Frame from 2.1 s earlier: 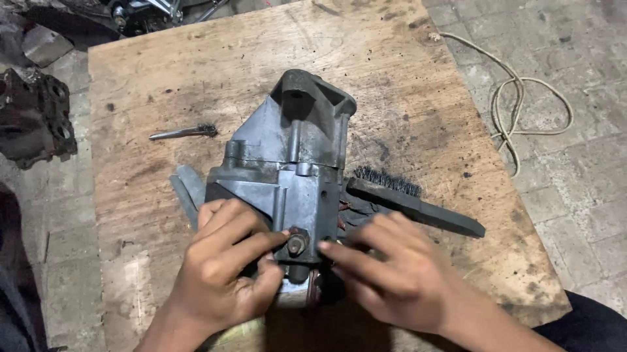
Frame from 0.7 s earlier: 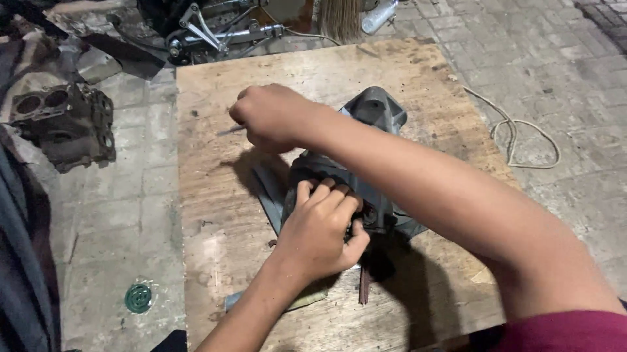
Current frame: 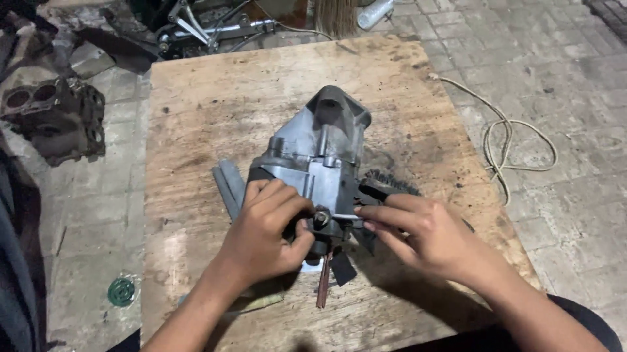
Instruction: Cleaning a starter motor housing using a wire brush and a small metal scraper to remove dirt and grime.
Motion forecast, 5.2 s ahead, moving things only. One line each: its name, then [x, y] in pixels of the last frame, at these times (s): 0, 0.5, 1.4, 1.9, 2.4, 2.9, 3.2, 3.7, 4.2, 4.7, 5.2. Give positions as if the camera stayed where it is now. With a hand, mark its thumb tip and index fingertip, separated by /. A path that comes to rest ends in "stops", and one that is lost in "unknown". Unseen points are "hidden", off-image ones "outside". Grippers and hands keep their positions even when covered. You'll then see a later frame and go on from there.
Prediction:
small metal-handled brush: [351, 217] [349, 222] [391, 229] stops
flat metal scraper blade: [312, 266] [312, 266] [303, 265] [301, 288] [299, 295] [297, 306] [299, 307] [299, 318] [339, 259] [359, 247] [349, 250]
right hand: [371, 227]/[361, 219] [363, 230]/[348, 223] [313, 287]/[306, 265] [317, 298]/[317, 277] [300, 306]/[314, 288] [308, 310]/[313, 298] [306, 310]/[314, 297] [319, 323]/[316, 310] [345, 274]/[333, 253] [342, 231]/[354, 247] [346, 239]/[346, 249]

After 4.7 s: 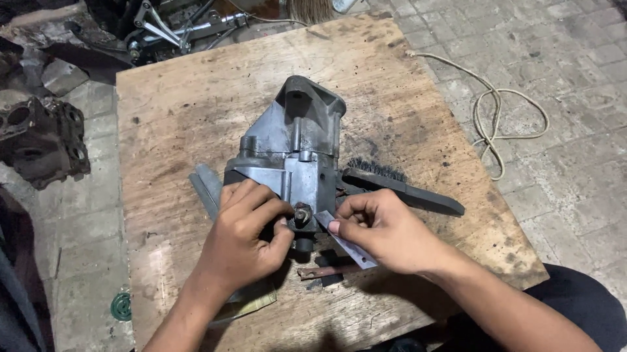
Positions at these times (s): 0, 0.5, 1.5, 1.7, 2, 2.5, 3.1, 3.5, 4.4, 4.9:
flat metal scraper blade: [346, 241] [337, 244] [341, 248] [334, 250] [331, 249] [331, 250] [332, 247] [331, 247] [325, 243] [331, 240]
left hand: [280, 219]/[288, 216] [280, 220]/[292, 219] [290, 217]/[292, 208] [290, 218]/[292, 208] [290, 218]/[291, 208] [293, 220]/[294, 209] [310, 227]/[299, 208] [309, 225]/[299, 205] [309, 221]/[292, 209] [301, 223]/[294, 216]
right hand: [327, 226]/[341, 241] [332, 233]/[334, 243] [333, 236]/[337, 249] [325, 237]/[327, 251] [325, 238]/[325, 249] [324, 235]/[331, 253] [326, 232]/[331, 249] [325, 231]/[322, 247] [320, 224]/[314, 240] [322, 222]/[326, 245]

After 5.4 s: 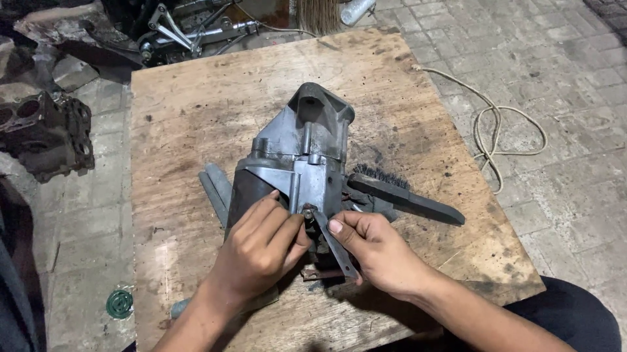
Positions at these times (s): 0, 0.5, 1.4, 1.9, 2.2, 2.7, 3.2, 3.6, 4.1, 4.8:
flat metal scraper blade: [336, 245] [337, 247] [357, 274] [351, 218] [332, 216] [325, 208] [347, 191] [343, 209] stops
thin black wire loop: hidden hidden [299, 203] [308, 197] [313, 197] [314, 199] [314, 198] [307, 205] [305, 256] [312, 267]
left hand: [302, 223]/[301, 225] [294, 218]/[293, 212] [286, 200]/[285, 196] [300, 190]/[300, 187] [306, 187]/[305, 186] [306, 194]/[306, 192] [298, 194]/[300, 197] [293, 203]/[293, 209] [288, 244]/[289, 258] [302, 224]/[302, 207]
right hand: [327, 226]/[330, 249] [328, 227]/[331, 248] [341, 261]/[362, 275] [358, 216]/[345, 216] [338, 223]/[336, 211] [343, 213]/[335, 208] [363, 202]/[357, 197] [351, 226]/[340, 204] [348, 226]/[340, 208] [348, 229]/[343, 216]

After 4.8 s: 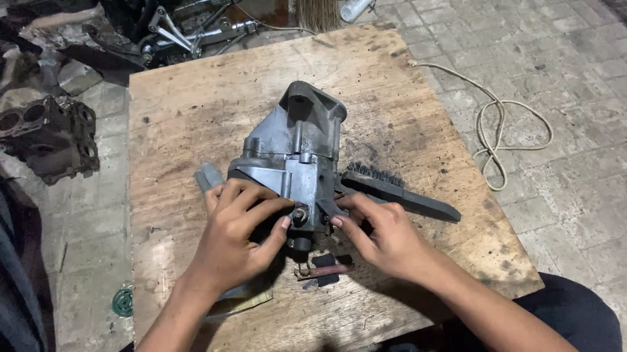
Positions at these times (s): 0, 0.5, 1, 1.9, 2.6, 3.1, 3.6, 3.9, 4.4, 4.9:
flat metal scraper blade: [331, 209] [321, 213] [314, 213] [320, 222] [322, 217] [322, 219] [326, 211] [324, 218] [323, 210] [324, 204]
right hand: [338, 226]/[333, 213] [332, 224]/[327, 218] [327, 226]/[327, 224] [329, 230]/[331, 233] [327, 227]/[324, 225] [329, 229]/[330, 228] [331, 220]/[333, 224] [329, 229]/[328, 227] [328, 220]/[327, 217] [332, 213]/[335, 216]

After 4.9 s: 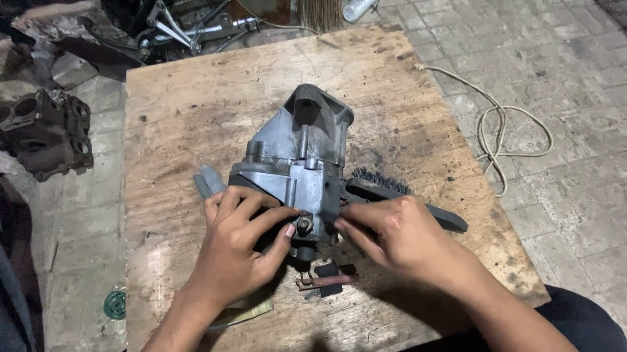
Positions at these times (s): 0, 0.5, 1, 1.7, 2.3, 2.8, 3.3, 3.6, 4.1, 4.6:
flat metal scraper blade: [331, 215] [331, 216] [333, 220] [327, 231] [327, 231] [331, 227] [328, 224] [329, 228] [335, 225] [332, 224]
right hand: [339, 225]/[342, 228] [341, 225]/[343, 228] [338, 233]/[343, 234] [333, 241]/[332, 236] [336, 244]/[330, 222] [349, 238]/[333, 223] [365, 228]/[336, 212] [359, 229]/[334, 220] [357, 227]/[339, 220] [353, 235]/[337, 219]

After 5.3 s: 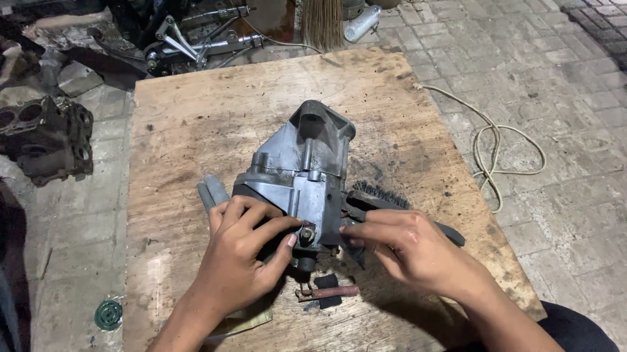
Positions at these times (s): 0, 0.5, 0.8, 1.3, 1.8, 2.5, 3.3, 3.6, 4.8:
flat metal scraper blade: [334, 236] [334, 236] [334, 242] [331, 238] [333, 228] [335, 226] [328, 191] [332, 191] [322, 222]
right hand: [366, 241]/[342, 229] [369, 239]/[339, 231] [362, 251]/[339, 236] [363, 245]/[338, 231] [367, 229]/[341, 221] [367, 234]/[342, 223] [344, 204]/[331, 186] [358, 205]/[338, 189] [343, 234]/[319, 213]

